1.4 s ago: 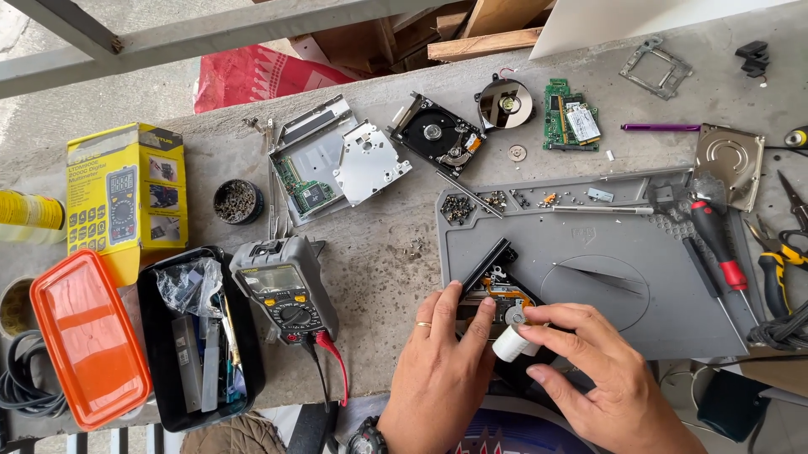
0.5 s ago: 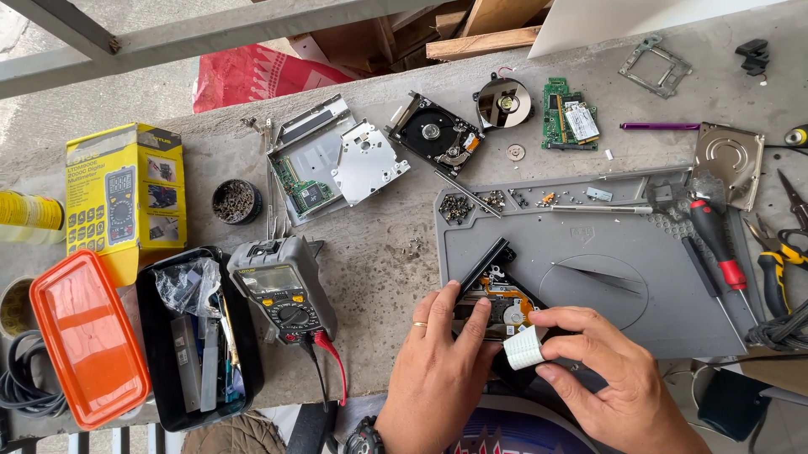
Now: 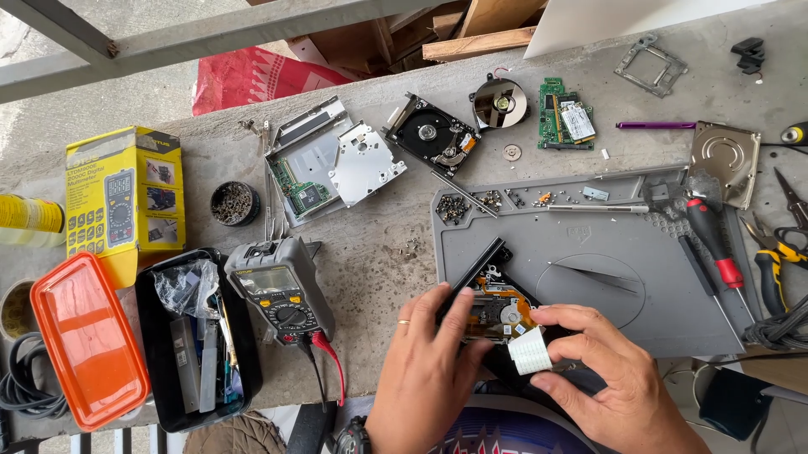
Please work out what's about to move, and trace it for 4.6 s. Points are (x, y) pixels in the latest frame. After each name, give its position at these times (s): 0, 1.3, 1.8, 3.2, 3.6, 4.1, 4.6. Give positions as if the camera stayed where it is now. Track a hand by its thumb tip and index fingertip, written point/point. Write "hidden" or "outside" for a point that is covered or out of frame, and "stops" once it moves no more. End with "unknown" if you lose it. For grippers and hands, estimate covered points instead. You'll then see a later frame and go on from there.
black optical drive tray with white ribbon cable: (500, 320) (506, 328) (507, 322) (522, 331) (529, 336) (526, 346) (519, 353)
left hand: (486, 339)/(467, 291) (478, 260)/(484, 248) (506, 283)/(489, 238) (511, 301)/(492, 250) (521, 309)/(501, 257) stops
right hand: (534, 375)/(548, 363) (512, 400)/(502, 368) (529, 394)/(520, 382) (562, 324)/(558, 284) (569, 312)/(566, 288) (583, 297)/(575, 300) (610, 301)/(595, 280)

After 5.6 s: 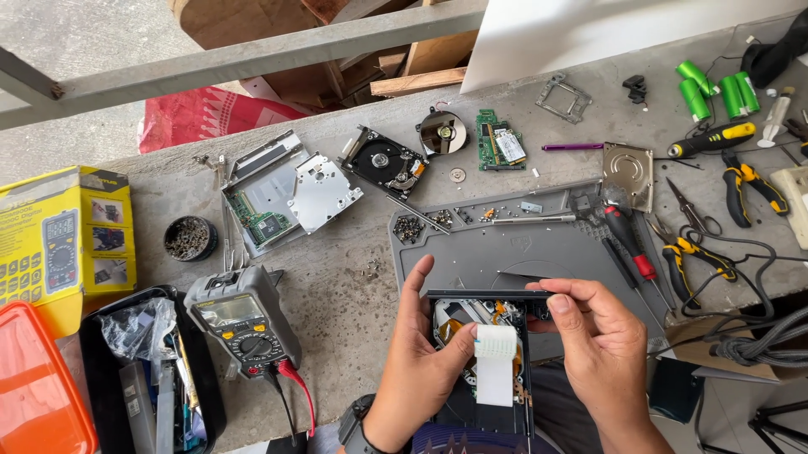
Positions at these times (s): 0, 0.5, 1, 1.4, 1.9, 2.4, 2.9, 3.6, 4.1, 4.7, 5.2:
black optical drive tray with white ribbon cable: (482, 361) (486, 350) (492, 351) (493, 351) (491, 352) (495, 356) (496, 354) (495, 355) (447, 340) (456, 323) (474, 318)
slim black precision screwdriver: (624, 269) (624, 269) (624, 269) (624, 269) (624, 269) (624, 269) (624, 269) (624, 269) (624, 269) (624, 269) (608, 250)
left hand: (476, 323)/(432, 256) (480, 330)/(437, 264) (436, 324)/(447, 278) (441, 321)/(448, 278) (449, 318)/(470, 299) (452, 322)/(476, 301) (454, 322)/(478, 301) (453, 320)/(476, 300) (417, 303)/(428, 289) (448, 304)/(443, 262) (484, 365)/(465, 280)
right hand: (557, 294)/(540, 289) (562, 293)/(550, 281) (566, 290)/(554, 280) (567, 292)/(555, 280) (543, 299)/(534, 285) (544, 299)/(536, 290) (545, 297)/(537, 286) (543, 299)/(533, 290) (620, 279)/(606, 270) (676, 264)/(661, 253) (619, 267)/(615, 248)

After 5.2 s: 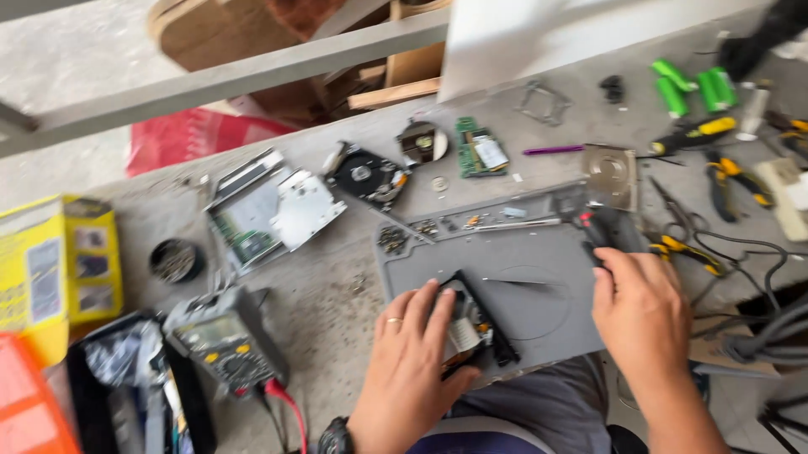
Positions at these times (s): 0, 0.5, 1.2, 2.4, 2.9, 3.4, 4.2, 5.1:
black optical drive tray with white ribbon cable: (461, 330) (445, 337) (429, 338) (419, 347) (413, 347) (405, 344) (406, 350) (411, 364)
slim black precision screwdriver: (593, 255) (536, 293) (483, 315) (473, 315) (496, 316) (496, 316) (495, 320) (540, 259)
left hand: (474, 377)/(450, 292) (474, 377)/(463, 321) (470, 373)/(464, 326) (467, 374)/(459, 332) (465, 365)/(473, 326) (470, 362)/(474, 351) (459, 358)/(473, 336) (449, 335)/(442, 315)
right hand: (605, 271)/(600, 252) (538, 303)/(553, 278) (489, 323)/(478, 308) (487, 314)/(469, 302) (477, 321)/(482, 310) (485, 317)/(472, 303) (474, 320)/(471, 310) (498, 276)/(515, 259)

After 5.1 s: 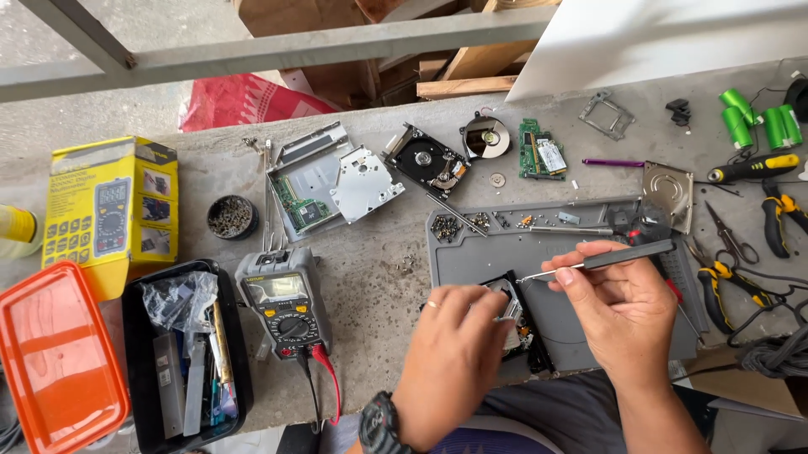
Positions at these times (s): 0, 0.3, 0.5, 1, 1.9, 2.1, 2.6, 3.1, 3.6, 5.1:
black optical drive tray with white ribbon cable: (509, 325) (509, 325) (509, 325) (509, 325) (500, 314) (499, 314) (491, 309) (507, 304) (501, 307) (490, 306)
slim black precision screwdriver: (609, 259) (578, 264) (592, 265) (629, 284) (602, 293) (592, 300) (577, 306) (592, 296) hidden (521, 367)
left hand: (511, 319)/(505, 300) (494, 290)/(488, 293) (454, 280)/(448, 282) (398, 246)/(404, 245) (492, 374)/(469, 294) (493, 375)/(468, 297) (519, 359)/(503, 309) (467, 359)/(470, 330) (456, 363)/(458, 341) (455, 362)/(458, 342)
right hand: (561, 270)/(581, 256) (531, 279)/(545, 261) (540, 275)/(557, 263) (583, 290)/(598, 280) (560, 306)/(574, 283) (551, 310)/(567, 287) (541, 313)/(549, 289) (554, 311)/(561, 286) (557, 377)/(497, 334) (563, 363)/(508, 308)

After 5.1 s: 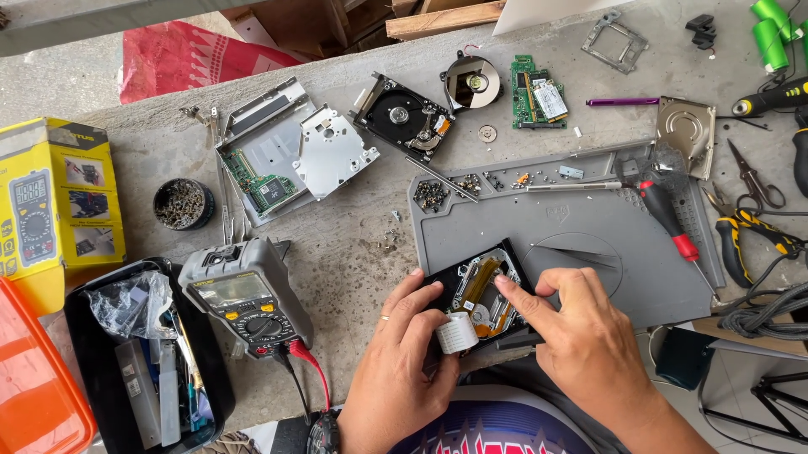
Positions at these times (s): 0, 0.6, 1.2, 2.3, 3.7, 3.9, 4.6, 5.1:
slim black precision screwdriver: (520, 340) hidden hidden (527, 327) (521, 336) (524, 335) (535, 333) (508, 310)
right hand: (565, 332)/(504, 279) (565, 351)/(496, 298) (566, 348)/(497, 298) (572, 321)/(511, 269) (564, 330)/(505, 275) (559, 350)/(495, 297) (559, 300)/(518, 274) (503, 298)/(508, 276)

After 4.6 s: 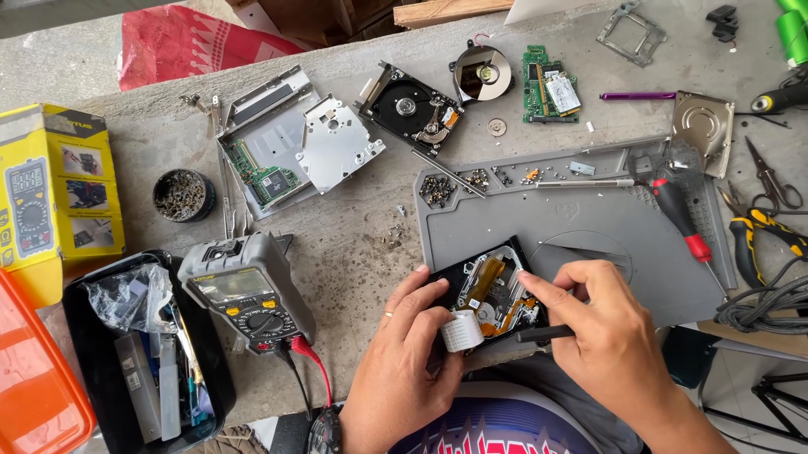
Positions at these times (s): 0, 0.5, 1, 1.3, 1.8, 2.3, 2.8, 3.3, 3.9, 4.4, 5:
slim black precision screwdriver: (540, 333) (513, 309) (529, 300) (530, 298) (522, 306) (526, 305) (528, 293) (527, 298) (542, 323) (570, 300) (569, 312)
right hand: (565, 299)/(525, 273) (509, 296)/(514, 274) (514, 284)/(515, 270) (519, 287)/(507, 273) (515, 308)/(505, 282) (521, 295)/(505, 281) (514, 286)/(511, 273) (518, 296)/(505, 276) (582, 314)/(498, 290) (576, 290)/(512, 271) (584, 302)/(514, 278)

